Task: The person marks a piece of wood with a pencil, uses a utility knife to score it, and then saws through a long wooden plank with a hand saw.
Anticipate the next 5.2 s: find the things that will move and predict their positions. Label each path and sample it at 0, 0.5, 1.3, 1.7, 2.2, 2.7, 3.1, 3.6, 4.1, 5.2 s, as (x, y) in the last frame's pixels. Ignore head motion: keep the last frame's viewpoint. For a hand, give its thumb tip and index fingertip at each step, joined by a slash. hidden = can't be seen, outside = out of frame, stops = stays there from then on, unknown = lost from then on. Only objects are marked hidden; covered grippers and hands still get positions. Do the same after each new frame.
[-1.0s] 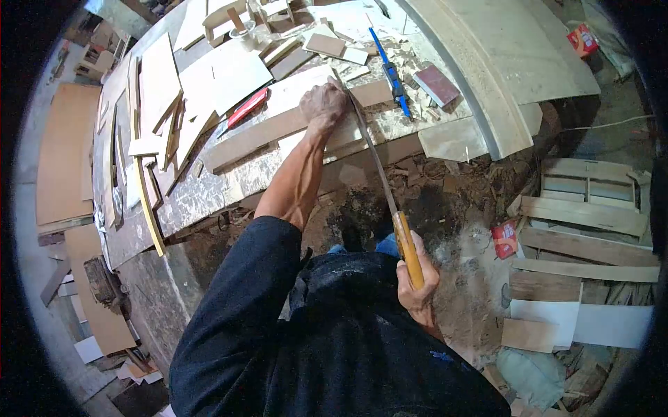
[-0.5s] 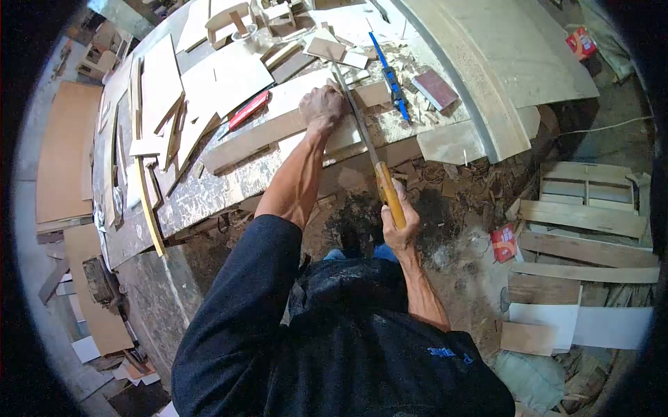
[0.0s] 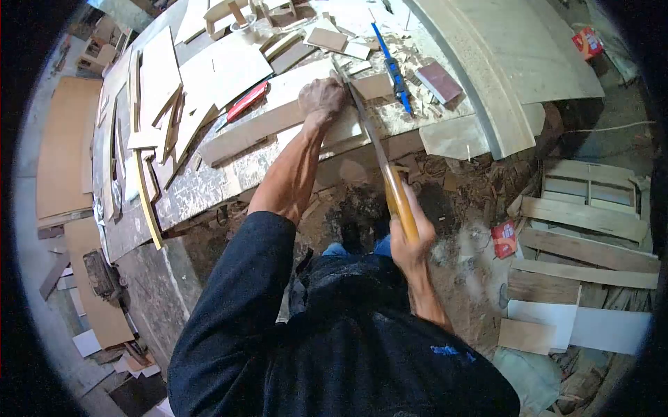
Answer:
hand saw with yellow wooden handle: (379, 152) (375, 148) (367, 135) (389, 178) (368, 136) (384, 171) (378, 155) (387, 181) (385, 162) (391, 183)
right hand: (398, 218)/(405, 184) (390, 212)/(398, 183) (386, 205)/(394, 176) (410, 246)/(417, 216) (386, 202)/(394, 175) (403, 237)/(410, 206) (398, 220)/(405, 193) (407, 249)/(416, 221) (407, 229)/(413, 201) (409, 258)/(419, 230)

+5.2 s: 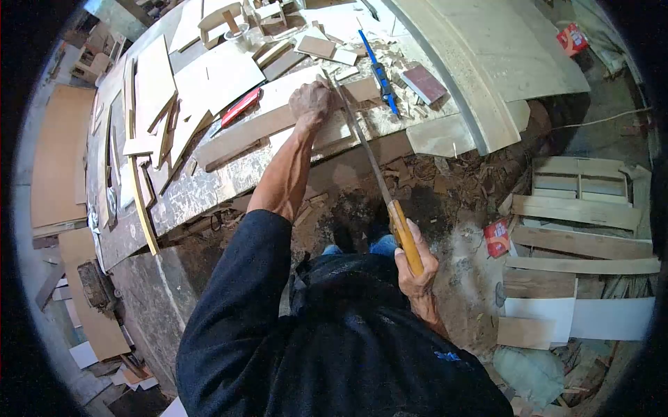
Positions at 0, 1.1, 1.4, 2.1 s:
hand saw with yellow wooden handle: (380, 179) (372, 173) (360, 147) (360, 151)
left hand: (322, 82)/(319, 89) (323, 78)/(320, 92) (330, 80)/(324, 94) (324, 107)/(322, 99)
right hand: (401, 251)/(409, 223) (392, 245)/(402, 214) (382, 210)/(389, 179) (380, 216)/(386, 186)

